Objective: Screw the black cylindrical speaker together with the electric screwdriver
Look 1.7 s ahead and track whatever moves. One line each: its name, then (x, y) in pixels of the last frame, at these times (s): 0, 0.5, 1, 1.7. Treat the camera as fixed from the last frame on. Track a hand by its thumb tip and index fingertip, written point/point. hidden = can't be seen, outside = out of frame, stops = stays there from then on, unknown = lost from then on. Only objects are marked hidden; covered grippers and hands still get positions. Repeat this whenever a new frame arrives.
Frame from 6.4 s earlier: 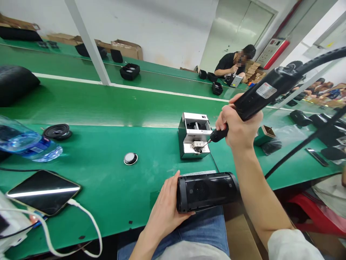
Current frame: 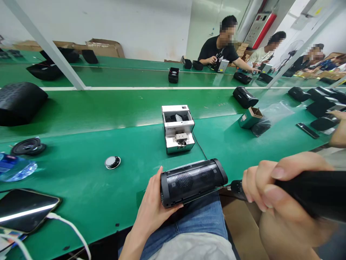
black electric screwdriver: (300, 194) (270, 188) (314, 164) (213, 84)
right hand: (261, 186)/(279, 183) (253, 181)/(266, 189) (304, 151)/(338, 136) (185, 87)/(196, 89)

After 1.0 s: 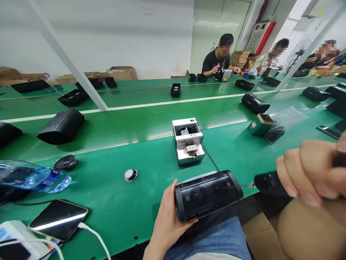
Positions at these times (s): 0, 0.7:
black electric screwdriver: (314, 177) (217, 104)
right hand: (302, 165)/(333, 151) (193, 109)/(203, 109)

